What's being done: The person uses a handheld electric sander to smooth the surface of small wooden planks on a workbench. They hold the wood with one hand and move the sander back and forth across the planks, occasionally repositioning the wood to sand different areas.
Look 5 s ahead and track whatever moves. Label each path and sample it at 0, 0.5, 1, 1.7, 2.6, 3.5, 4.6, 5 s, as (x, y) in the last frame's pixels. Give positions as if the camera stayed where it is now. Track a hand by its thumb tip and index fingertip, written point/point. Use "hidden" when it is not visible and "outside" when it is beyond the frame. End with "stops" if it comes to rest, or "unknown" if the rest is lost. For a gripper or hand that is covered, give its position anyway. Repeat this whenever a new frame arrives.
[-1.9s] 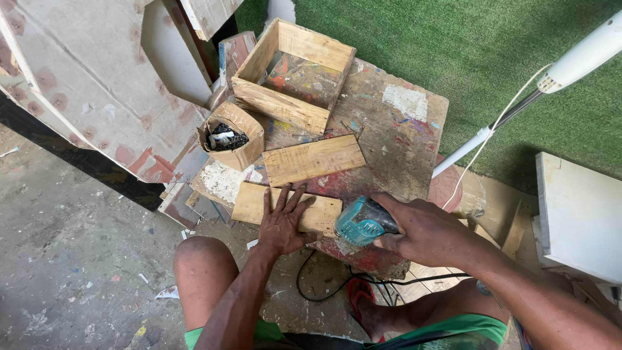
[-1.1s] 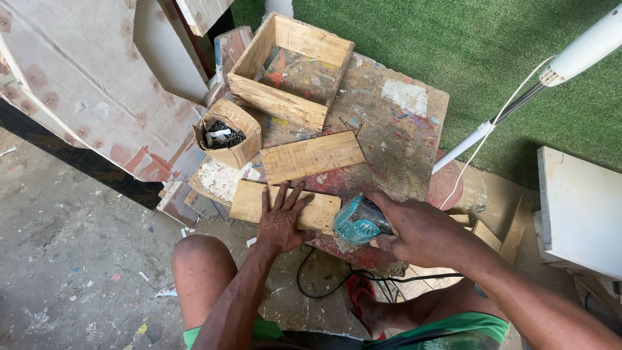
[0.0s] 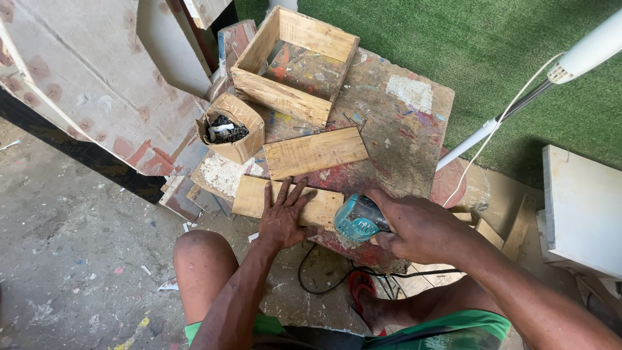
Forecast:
teal corded power tool: (364, 219) (366, 217) (366, 218) (366, 219) (364, 215) (377, 180) (374, 180) (372, 181)
right hand: (377, 241)/(366, 194) (382, 239)/(370, 189) (379, 239)/(369, 195) (379, 240)/(369, 194) (377, 236)/(365, 194) (389, 195)/(378, 157) (381, 188)/(376, 149) (380, 188)/(374, 150)

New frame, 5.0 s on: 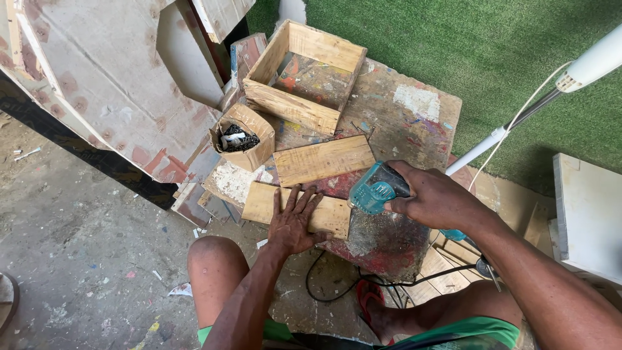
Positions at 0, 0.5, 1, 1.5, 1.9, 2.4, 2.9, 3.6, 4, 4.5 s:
teal corded power tool: (380, 189) (378, 190) (373, 192) (376, 192) (375, 192) (373, 193) (372, 193) (371, 193) (398, 178) (427, 203)
right hand: (388, 196)/(381, 159) (389, 196)/(379, 163) (383, 198)/(376, 164) (386, 200)/(379, 166) (385, 201)/(377, 169) (381, 202)/(374, 169) (382, 202)/(371, 168) (378, 203)/(373, 168) (408, 199)/(404, 149) (439, 224)/(438, 178)

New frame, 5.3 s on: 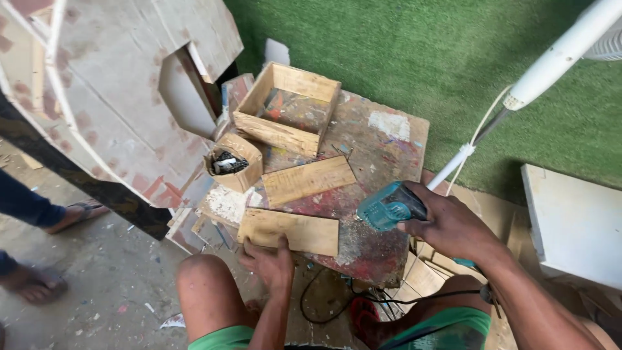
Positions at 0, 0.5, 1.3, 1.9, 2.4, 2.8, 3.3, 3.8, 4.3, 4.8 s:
teal corded power tool: (393, 206) (367, 207) (365, 206) (359, 205) stops
left hand: (285, 240)/(246, 238) (319, 258)/(316, 218) stops
right hand: (400, 227)/(397, 183) (377, 216)/(369, 182) (372, 215)/(366, 181) (367, 212)/(362, 183) (363, 212)/(360, 183) stops

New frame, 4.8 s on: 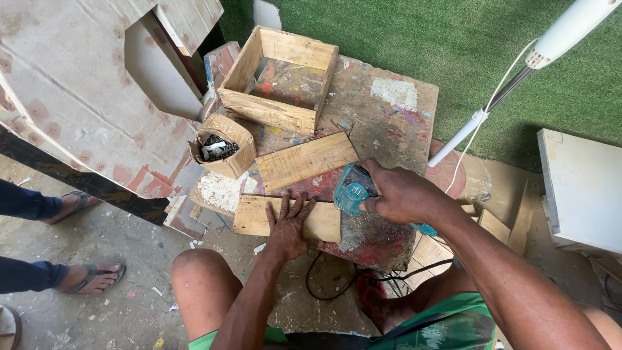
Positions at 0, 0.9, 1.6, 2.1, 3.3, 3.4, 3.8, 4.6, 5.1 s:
teal corded power tool: (358, 190) (354, 190) (367, 213) (366, 221) (353, 227) stops
right hand: (363, 197)/(362, 161) (359, 201)/(356, 166) (377, 232)/(367, 190) (377, 238)/(367, 199) (366, 245)/(355, 204) stops

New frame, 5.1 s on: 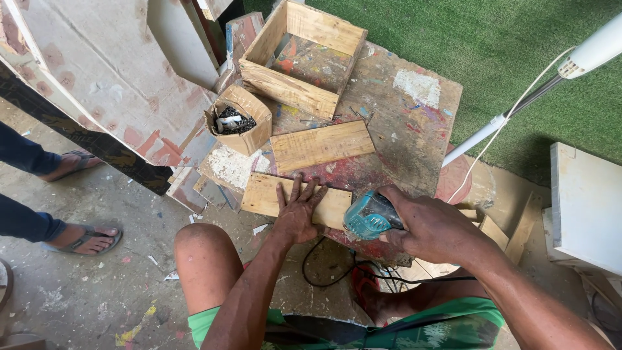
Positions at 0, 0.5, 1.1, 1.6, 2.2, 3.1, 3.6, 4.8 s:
teal corded power tool: (374, 216) (376, 214) (395, 197) (436, 201) (435, 202) (426, 205) (429, 204) (403, 174)
small wooden plank: (296, 201) (297, 202) (296, 202) (298, 202) (370, 156) (385, 113) stops
small wooden plank: (323, 147) (323, 147) (323, 147) (323, 147) (323, 147) (315, 152) (306, 190) (309, 198)
left hand: (328, 232)/(325, 189) (330, 232)/(326, 188) (331, 234)/(325, 188) (311, 231)/(320, 180) (397, 149)/(371, 136) (340, 166)/(328, 129) (311, 212)/(326, 173) (353, 231)/(343, 186)
right hand: (386, 235)/(378, 194) (384, 227)/(378, 185) (409, 222)/(398, 175) (439, 220)/(439, 185) (437, 223)/(439, 193) (426, 227)/(433, 189) (436, 222)/(437, 190) (407, 185)/(407, 150)

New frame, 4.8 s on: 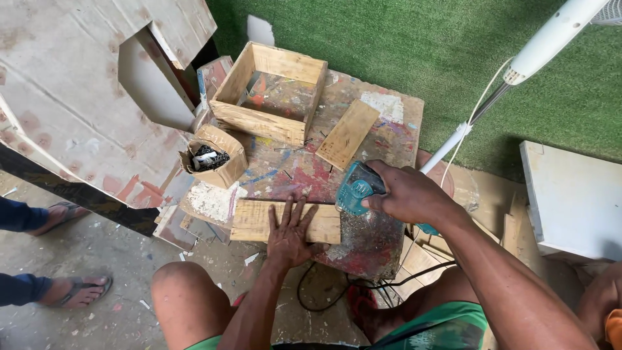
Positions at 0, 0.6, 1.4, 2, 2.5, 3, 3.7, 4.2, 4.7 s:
teal corded power tool: (363, 189) (362, 189) (357, 188) (357, 187) (357, 188) (356, 191) (357, 192) (356, 194) (378, 179)
right hand: (366, 199)/(365, 166) (365, 196)/(364, 164) (362, 193)/(363, 165) (363, 196)/(365, 166) (364, 195)/(366, 167) (363, 198)/(364, 169) (364, 201)/(362, 172) (366, 206)/(361, 174) (387, 199)/(380, 161)

